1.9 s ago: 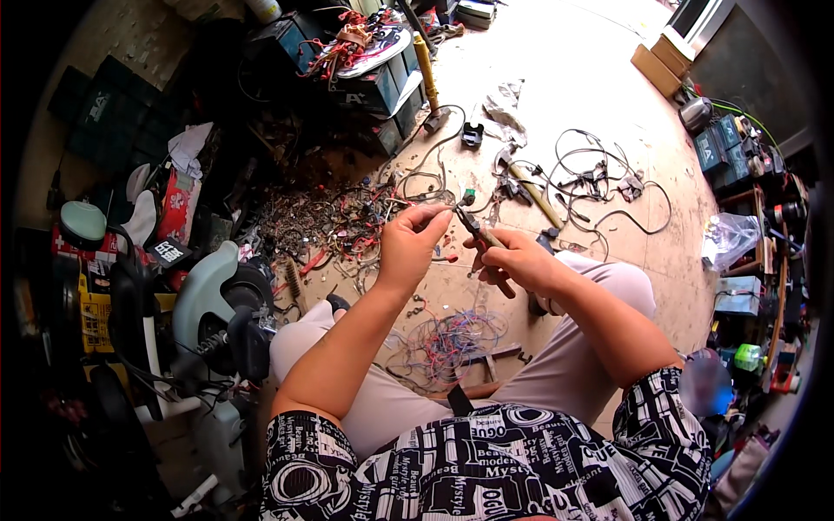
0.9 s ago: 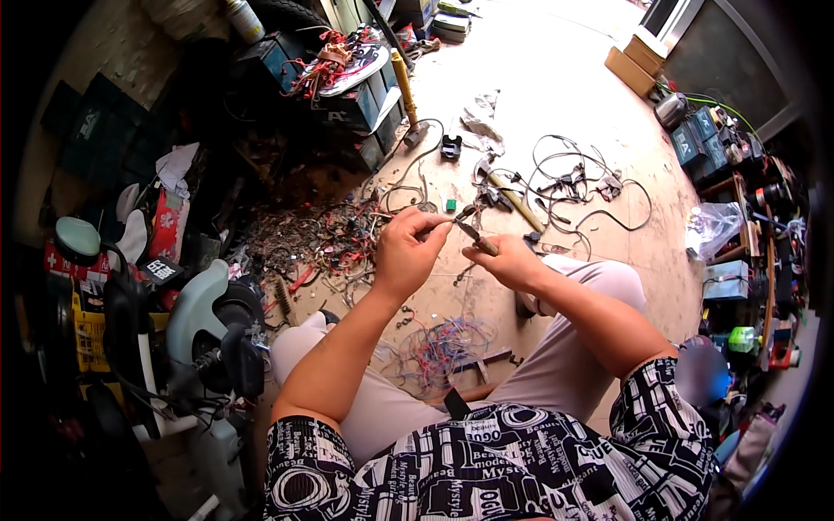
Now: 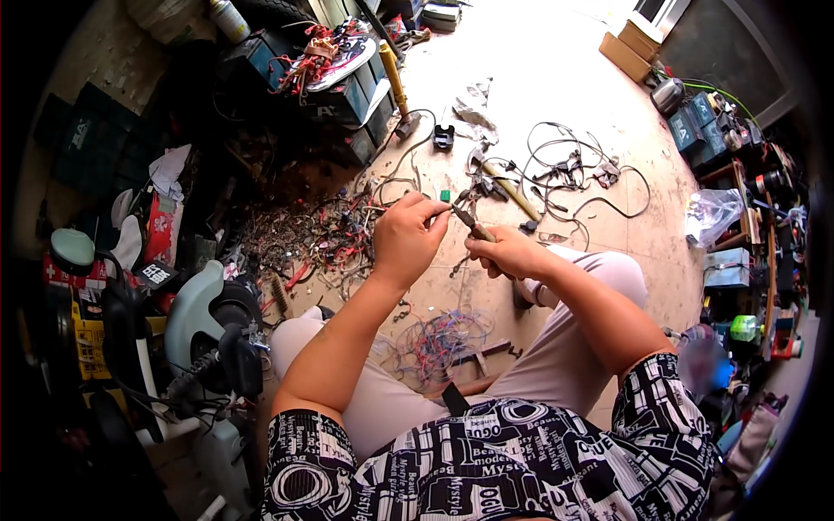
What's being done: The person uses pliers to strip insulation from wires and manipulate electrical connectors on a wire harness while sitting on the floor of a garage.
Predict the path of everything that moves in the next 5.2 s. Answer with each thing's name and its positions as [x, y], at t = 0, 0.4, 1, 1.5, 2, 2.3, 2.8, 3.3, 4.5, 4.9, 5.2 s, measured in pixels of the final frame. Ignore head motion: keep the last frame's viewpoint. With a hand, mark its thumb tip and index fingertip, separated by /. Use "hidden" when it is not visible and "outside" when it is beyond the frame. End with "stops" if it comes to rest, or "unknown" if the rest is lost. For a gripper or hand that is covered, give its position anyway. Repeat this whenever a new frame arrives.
metal pliers: [477, 229] [476, 230] [496, 218] [464, 211] [481, 190] [472, 199] [460, 224] [459, 223] [480, 224] [486, 231] [475, 225]
short black cable with red terminals: [438, 215] [436, 216] [427, 223] [421, 230] [443, 208] [433, 206] [426, 196] [429, 199] [452, 206] [451, 218] [429, 214]
left hand: [445, 215]/[445, 210] [445, 216]/[444, 210] [466, 219]/[464, 211] [386, 170]/[390, 173] [426, 187]/[425, 167] [427, 208]/[425, 202] [423, 198]/[427, 203] [427, 201]/[434, 206] [447, 206]/[446, 208] [449, 219]/[443, 225] [428, 217]/[435, 219]
right hand: [467, 243]/[480, 258] [467, 244]/[483, 258] [480, 217]/[490, 232] [452, 226]/[447, 236] [462, 206]/[467, 216] [459, 210]/[462, 223] [449, 232]/[449, 246] [449, 232]/[455, 246] [471, 232]/[481, 244] [490, 235]/[499, 238] [475, 233]/[486, 234]

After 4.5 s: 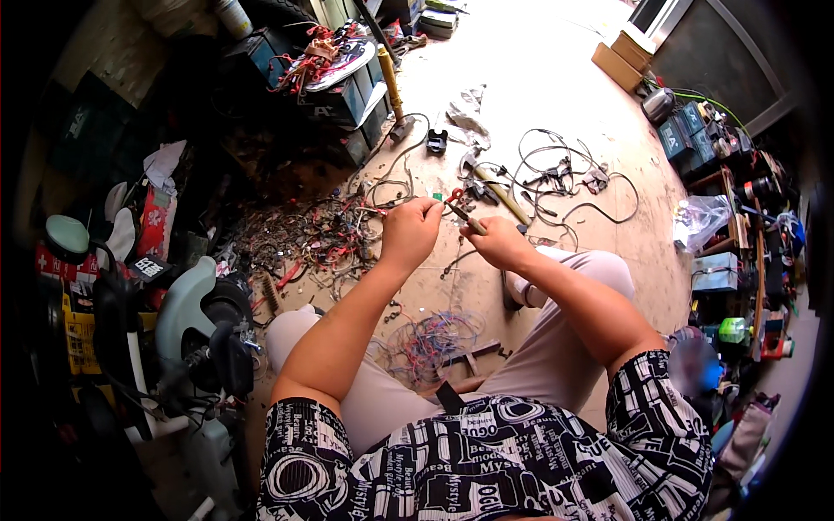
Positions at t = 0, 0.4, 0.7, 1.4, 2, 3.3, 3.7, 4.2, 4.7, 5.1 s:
metal pliers: [472, 223] [478, 230] [467, 224] [460, 270] [451, 288] [416, 218] [414, 203] [413, 201] [471, 190] [476, 183]
short black cable with red terminals: [444, 206] [443, 218] [422, 214] [441, 292] stops
curved dark cable with red terminals: hidden hidden hidden [351, 322] [343, 303] [384, 300] [369, 279] [373, 278] [369, 286] [372, 280]
left hand: [440, 204]/[440, 207] [442, 218]/[436, 223] [421, 215]/[428, 217] [399, 337]/[393, 334] [366, 291]/[362, 290] [381, 232]/[388, 229] [374, 222]/[386, 216] [384, 228]/[388, 220] [384, 228]/[391, 229] [392, 224]/[395, 224]
right hand: [463, 231]/[472, 243] [482, 234]/[490, 237] [467, 232]/[477, 233] [465, 281]/[476, 266] [459, 291]/[457, 272] [400, 242]/[405, 238] [398, 215]/[410, 218] [395, 216]/[407, 225] [458, 201]/[464, 201] [468, 200]/[479, 200]

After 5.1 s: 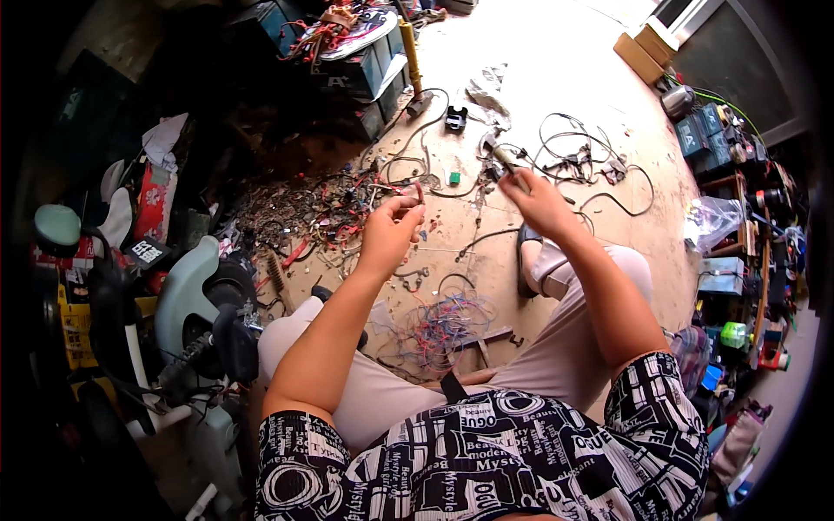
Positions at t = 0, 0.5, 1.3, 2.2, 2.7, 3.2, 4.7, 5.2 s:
metal pliers: [509, 169] [465, 225] [462, 228] [468, 229] [475, 234] [470, 226] stops
curved dark cable with red terminals: [397, 267] [401, 279] [391, 286] [403, 288] [437, 228] [401, 288] [409, 287] [414, 284]
left hand: [420, 208]/[421, 207] [422, 213]/[425, 212] [424, 216]/[424, 213] [434, 219]/[430, 216] [440, 230]/[435, 228] [433, 212]/[435, 210] [429, 210]/[438, 217] [431, 210]/[440, 218]
right hand: [502, 186]/[511, 187] [455, 237]/[475, 239] [451, 241]/[471, 250] [454, 240]/[469, 255] [469, 243]/[485, 251] [457, 239]/[473, 251] stops

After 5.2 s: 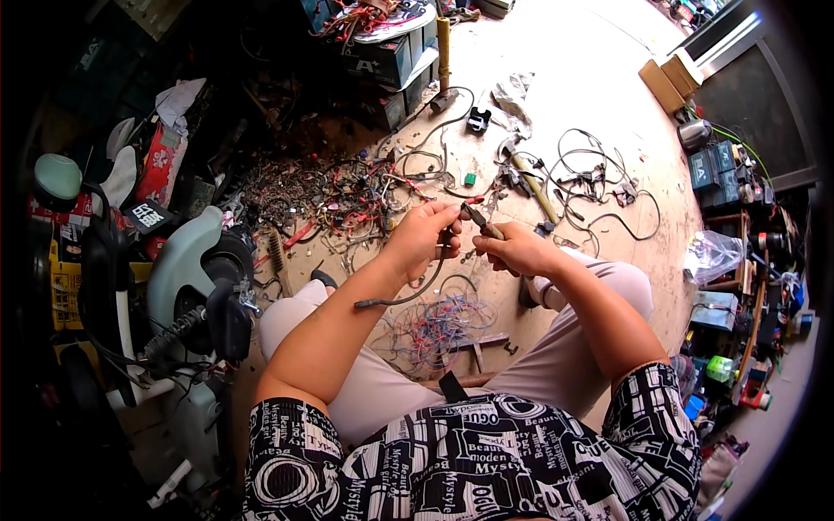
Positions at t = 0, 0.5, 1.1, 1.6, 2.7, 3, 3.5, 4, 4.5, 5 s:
metal pliers: [486, 228] [486, 226] [494, 228] [525, 187] [519, 190] [510, 190] [483, 211] [475, 217] [476, 216] [486, 228]
curved dark cable with red terminals: [430, 280] [433, 280] [433, 265] [447, 230] [478, 217] [478, 206] [436, 204] [438, 202] [439, 199] [445, 215]
left hand: [455, 208]/[462, 217] [454, 208]/[462, 217] [467, 212]/[470, 221] [440, 171]/[445, 181] [466, 189]/[453, 162] [480, 214]/[476, 197] [439, 191]/[439, 188] [445, 200]/[443, 195] [447, 202]/[445, 197] [456, 215]/[452, 205]
right hand: [474, 241]/[486, 255] [476, 241]/[486, 254] [484, 233]/[497, 246] [515, 196]/[509, 212] [500, 189]/[499, 201] [496, 184]/[489, 199] [470, 216]/[477, 232] [465, 225]/[476, 242] [464, 227]/[477, 244] [473, 239]/[492, 250]

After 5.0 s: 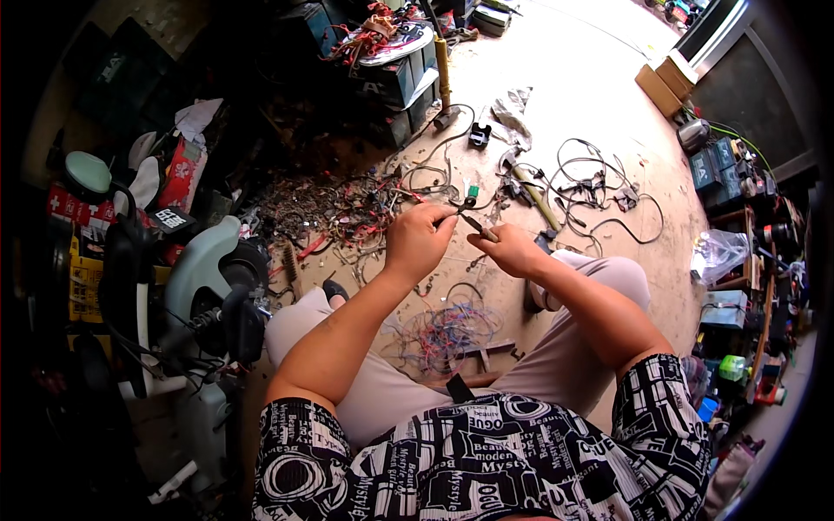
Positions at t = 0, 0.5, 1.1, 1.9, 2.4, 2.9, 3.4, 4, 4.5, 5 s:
metal pliers: [483, 232] [497, 231] [490, 227] [492, 227] [516, 223] [541, 219] [538, 198] [505, 217] [497, 209] [513, 208]
curved dark cable with red terminals: [443, 219] [465, 218] [441, 271] [439, 271] [458, 266] [477, 291] [463, 319] hidden hidden hidden
black cable with chunky plug: hidden hidden hidden hidden hidden [402, 256] [402, 256] [402, 256] [408, 256] [411, 232]
left hand: [452, 218]/[449, 210] [467, 224]/[462, 219] [461, 201]/[468, 209] [466, 207]/[473, 216] [489, 205]/[493, 214] [496, 231]/[497, 236] [468, 322]/[462, 317] [389, 270]/[385, 267] [414, 271]/[406, 274] [418, 243]/[413, 234]
right hand: [471, 242]/[490, 253] [501, 234]/[510, 242] [479, 237]/[487, 247] [483, 235]/[496, 257] [503, 229]/[520, 248] [545, 192]/[536, 213] [537, 173]/[516, 190] [496, 213]/[486, 220] [486, 213]/[478, 219] [501, 204]/[491, 210]

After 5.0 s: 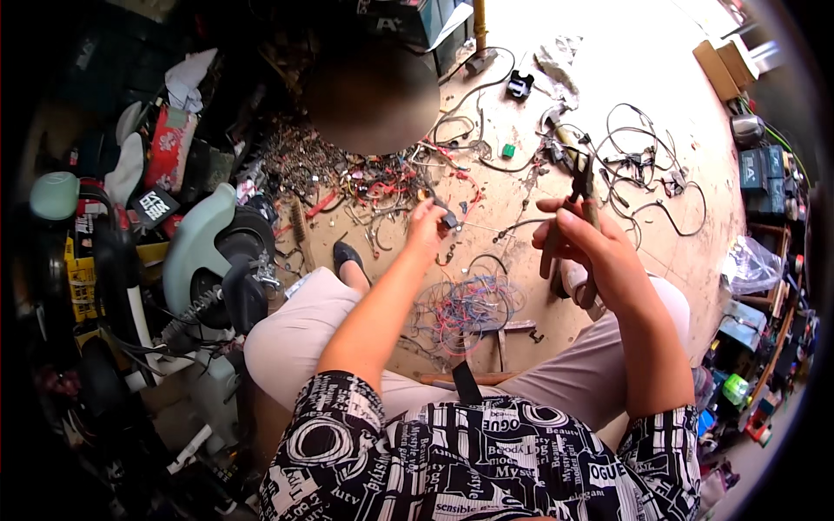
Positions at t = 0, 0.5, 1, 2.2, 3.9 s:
metal pliers: [576, 215] [577, 189] [511, 194] [511, 209] [554, 214]
black cable with chunky plug: [437, 206] [121, 273] [472, 220] [510, 179] [560, 205]
left hand: [443, 210]/[438, 197] [268, 211]/[212, 95] [471, 195]/[468, 172] [476, 179]/[476, 175] [535, 188]/[533, 192]
right hand: [564, 212]/[544, 208] [552, 184]/[542, 192] [479, 229]/[483, 190] [504, 225]/[509, 242] [542, 224]/[547, 243]

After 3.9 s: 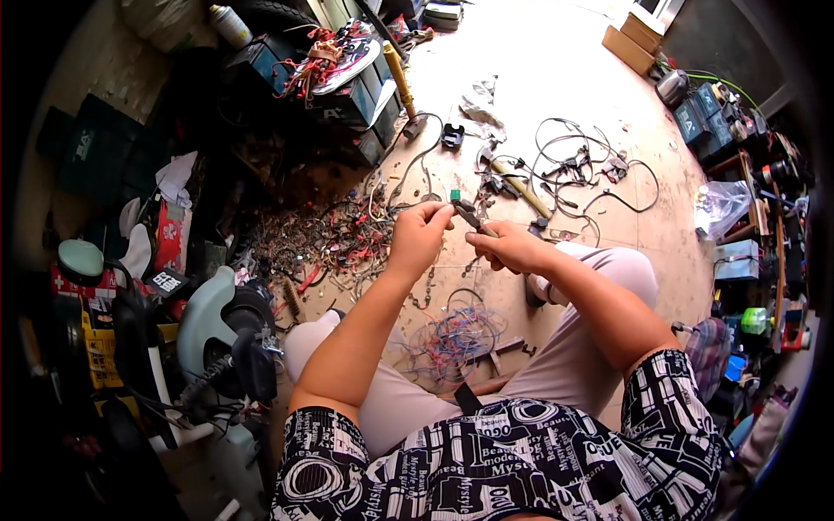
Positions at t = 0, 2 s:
metal pliers: [478, 227] [501, 184]
left hand: [451, 209]/[454, 214] [456, 197]/[457, 189]
right hand: [468, 236]/[483, 252] [488, 196]/[496, 207]

